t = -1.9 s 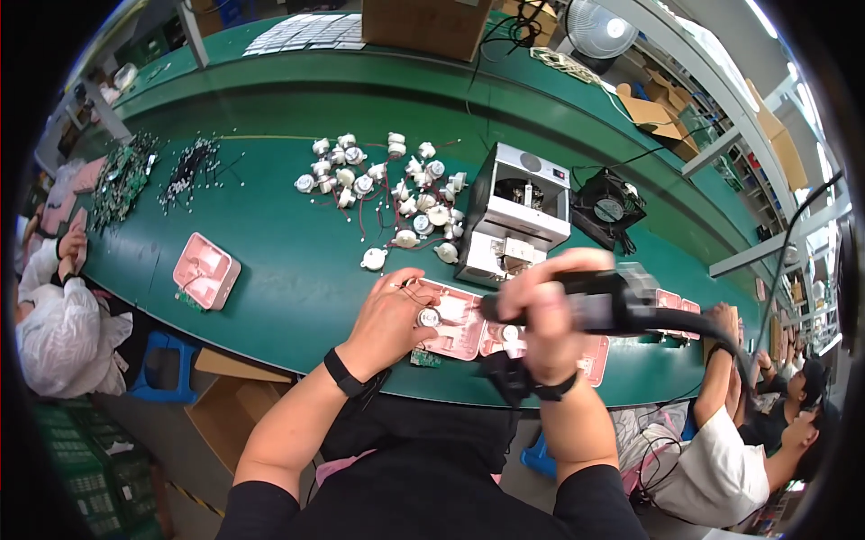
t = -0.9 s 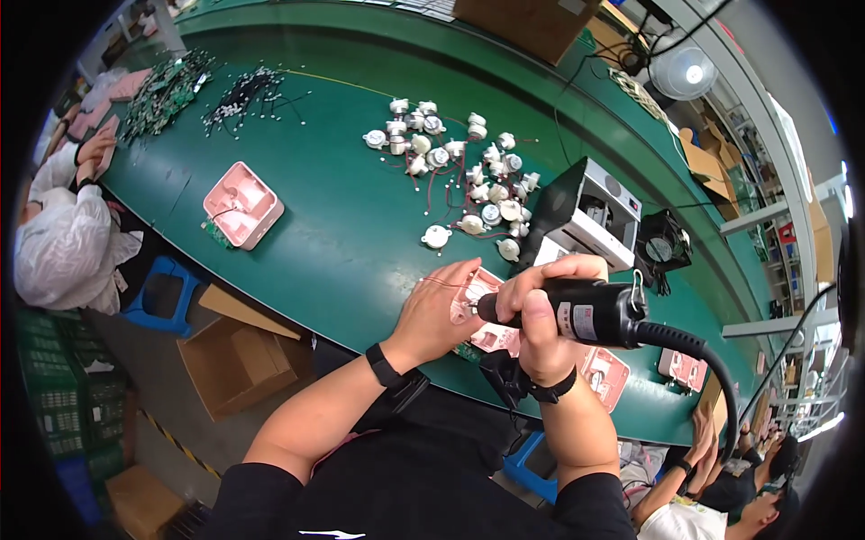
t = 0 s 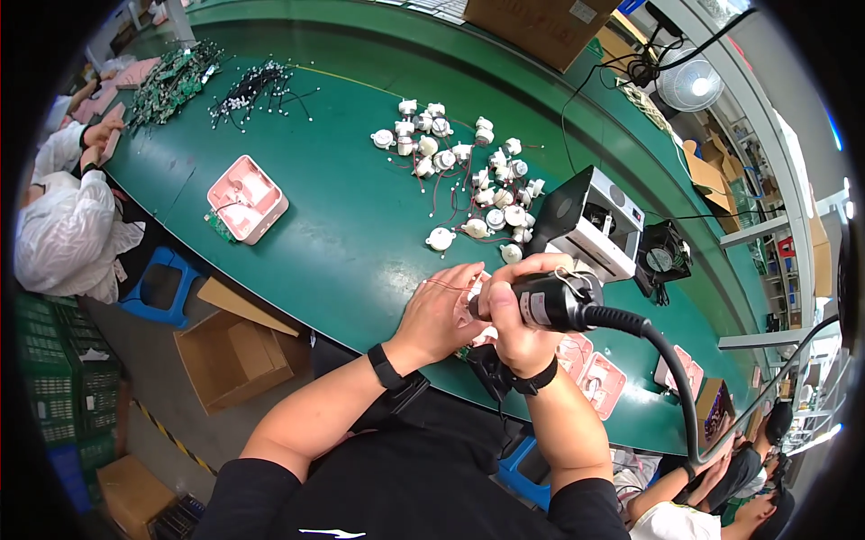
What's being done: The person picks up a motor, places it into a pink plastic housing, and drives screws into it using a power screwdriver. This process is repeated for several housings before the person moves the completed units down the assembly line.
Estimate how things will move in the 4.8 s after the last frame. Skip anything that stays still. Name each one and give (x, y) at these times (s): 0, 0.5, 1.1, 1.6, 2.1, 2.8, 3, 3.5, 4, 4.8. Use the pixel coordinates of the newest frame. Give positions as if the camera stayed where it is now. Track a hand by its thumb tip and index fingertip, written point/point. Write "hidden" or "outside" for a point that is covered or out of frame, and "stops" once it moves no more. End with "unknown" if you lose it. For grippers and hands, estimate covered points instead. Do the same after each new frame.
black power screwdriver: (541, 302) (593, 358) (367, 271) (429, 285) (423, 290) (427, 300) (435, 307) (423, 308) (425, 305) (441, 362)
pink plastic housing: (484, 310) (482, 321) (482, 321) (482, 321) (482, 321) (482, 321) (482, 321) (546, 357) (648, 351) (663, 351)
pink plastic housing: (573, 356) (573, 356) (573, 356) (571, 358) (650, 359) (683, 362) (689, 366) stops
pink plastic housing: (601, 385) (601, 385) (601, 385) (611, 385) (688, 371) (705, 375) stops
left hand: (479, 320)/(480, 265) (440, 361)/(432, 294) (398, 339)/(389, 324) (436, 345)/(431, 331) (430, 351)/(420, 338) (436, 359)/(435, 334) (442, 358)/(443, 334) (432, 362)/(432, 345) (429, 364)/(425, 350) (442, 403)/(444, 382)
right hand: (482, 290)/(519, 267) (550, 337)/(584, 317) (544, 372)/(583, 361) (577, 378)/(584, 384) (669, 376)/(670, 379) (706, 371)/(708, 371) (636, 351)/(640, 347) (575, 367)/(573, 373) (658, 375)/(659, 375) (584, 342)/(604, 328)

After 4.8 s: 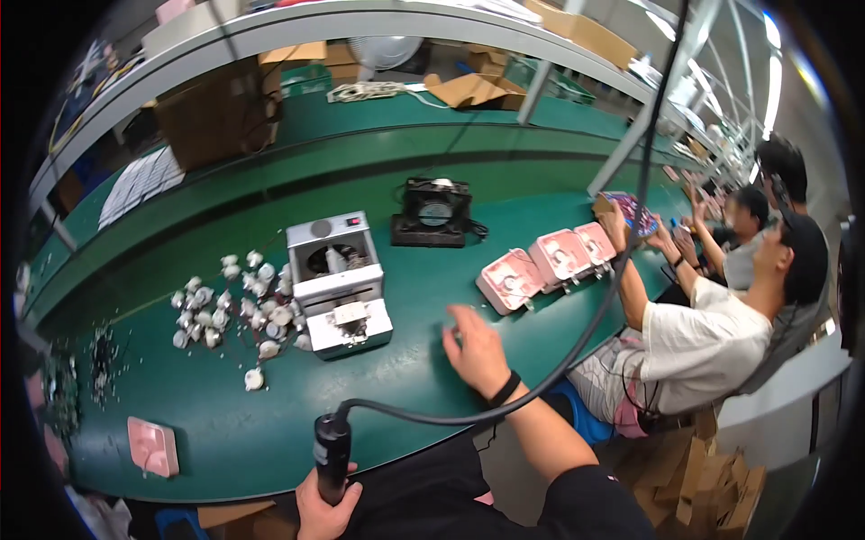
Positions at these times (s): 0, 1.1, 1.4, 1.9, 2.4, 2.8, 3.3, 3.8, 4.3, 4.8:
black power screwdriver: (333, 456) (468, 383) (474, 337) (469, 342) (464, 332) (417, 392) (419, 397) (418, 427) (450, 391) (460, 370)
pink plastic housing: (153, 447) (177, 438) (251, 435) (332, 404) (332, 404) (332, 404) (332, 404) (332, 404) (332, 404) (341, 402)
small white wired motor: (254, 379) (254, 379) (254, 379) (263, 372) (269, 419) (286, 444) (322, 456) (370, 476) (325, 416) (329, 405)
left hand: (360, 483)/(348, 467) (152, 437)/(152, 437) (222, 434)/(218, 432) (271, 376)/(261, 360) (259, 417)/(259, 403) (288, 448)/(300, 424) (338, 461)/(336, 433) (384, 484)/(383, 463) (340, 424)/(326, 402) (337, 416)/(326, 392)
right hand: (445, 338)/(452, 311) (447, 382)/(459, 356) (458, 323)/(469, 307) (451, 330)/(460, 313) (448, 320)/(457, 303) (394, 407)/(381, 367) (398, 431)/(373, 404) (390, 482)/(361, 450) (420, 409)/(413, 373) (435, 370)/(443, 340)

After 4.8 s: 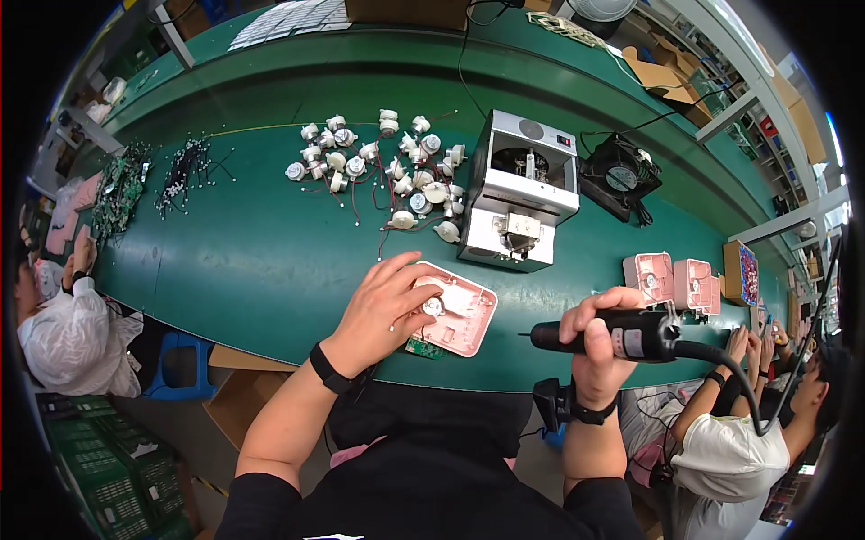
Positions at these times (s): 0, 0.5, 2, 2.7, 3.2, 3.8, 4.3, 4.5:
black power screwdriver: (608, 335) (646, 251) (538, 285) (617, 221) (524, 278) (510, 279) (540, 306) (378, 310)
pink plastic housing: (453, 309) (467, 302) (473, 302) (478, 303) (473, 301) stops
small white wired motor: (432, 306) (451, 303) (465, 301) stops
left hand: (431, 320)/(436, 291) (450, 316)/(448, 269) (463, 314)/(453, 250) (465, 312)/(455, 250) (465, 312)/(453, 249) (469, 310)/(453, 250) (431, 362)/(412, 275) (420, 387)/(410, 339)
right hand: (589, 324)/(603, 297) (634, 215)/(643, 200) (488, 275)/(514, 254) (598, 188)/(607, 177) (477, 267)/(503, 240) (454, 276)/(480, 252) (496, 291)/(515, 266) (383, 338)/(404, 294)

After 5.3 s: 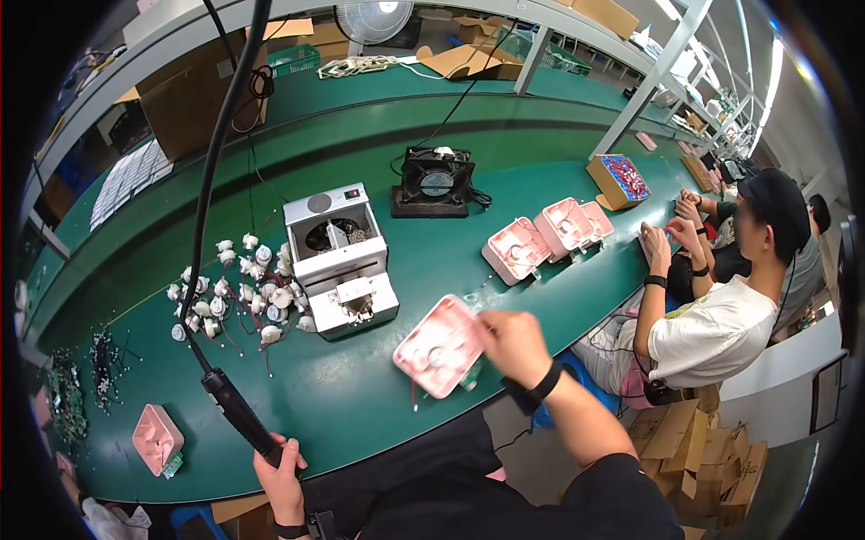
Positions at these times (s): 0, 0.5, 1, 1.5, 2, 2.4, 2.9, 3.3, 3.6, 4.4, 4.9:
black power screwdriver: (245, 418) (249, 413) (253, 410) (392, 392) (449, 355) (470, 324) (474, 322) (472, 322) (465, 331) (454, 331) (458, 336)
pink plastic housing: (441, 346) (519, 245) (528, 241) (518, 245) stops
pink plastic housing: (158, 439) (158, 439) (158, 439) (158, 439) (161, 437) (199, 418) (346, 388) (348, 388) stops
small white wired motor: (438, 356) (516, 247) (524, 245) hidden hidden hidden (503, 254) stops
small white wired motor: (270, 333) (270, 333) (270, 333) (270, 333) (270, 333) (270, 333) (270, 333) (270, 337) (245, 349) (304, 410) (339, 397)
left hand: (291, 442)/(281, 440) (295, 439)/(285, 439) (300, 438)/(290, 437) (396, 444)/(374, 425) (142, 454)/(136, 456) (180, 439)/(178, 435) (304, 396)/(294, 384) (279, 343)/(268, 327) (232, 346)/(236, 340) (299, 413)/(285, 382) (339, 412)/(343, 381)
right hand: (480, 327)/(481, 324) (553, 235)/(554, 237) (559, 232)/(565, 236) (374, 415)/(362, 359) (436, 342)/(443, 313) (454, 315)/(465, 292) (461, 310)/(469, 287) (454, 314)/(470, 289) (445, 325)/(458, 298) (426, 330)/(440, 302) (424, 338)/(441, 308)

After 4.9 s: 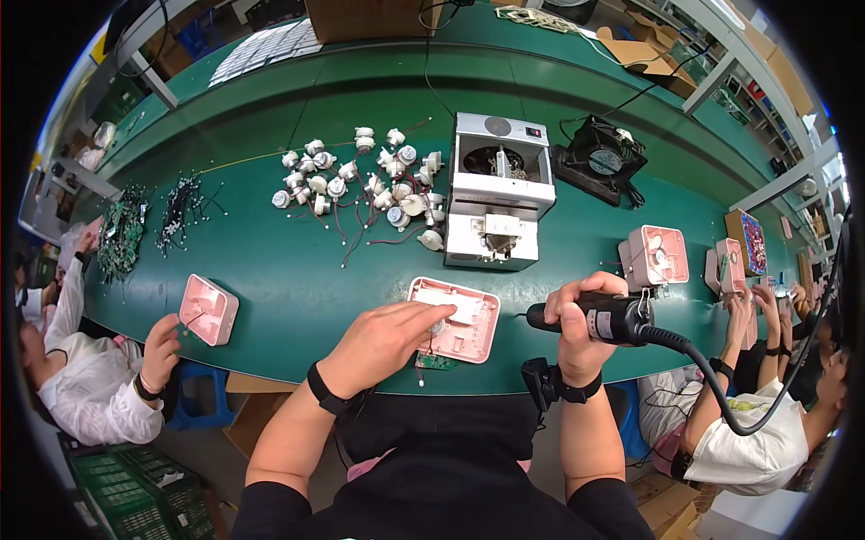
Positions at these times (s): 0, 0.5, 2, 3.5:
black power screwdriver: (592, 317) (599, 290) (488, 299) (584, 245)
pink plastic housing: (454, 320) (458, 318) (469, 315) (472, 313)
small white wired motor: (435, 324) (439, 317) (448, 316) (456, 316)
left hand: (426, 339)/(448, 310) (435, 331)/(448, 297) (460, 325)/(447, 264) (455, 326)/(444, 264)
right hand: (560, 304)/(587, 283) (578, 272)/(592, 257) (451, 300)/(470, 260) (592, 203)/(581, 194)

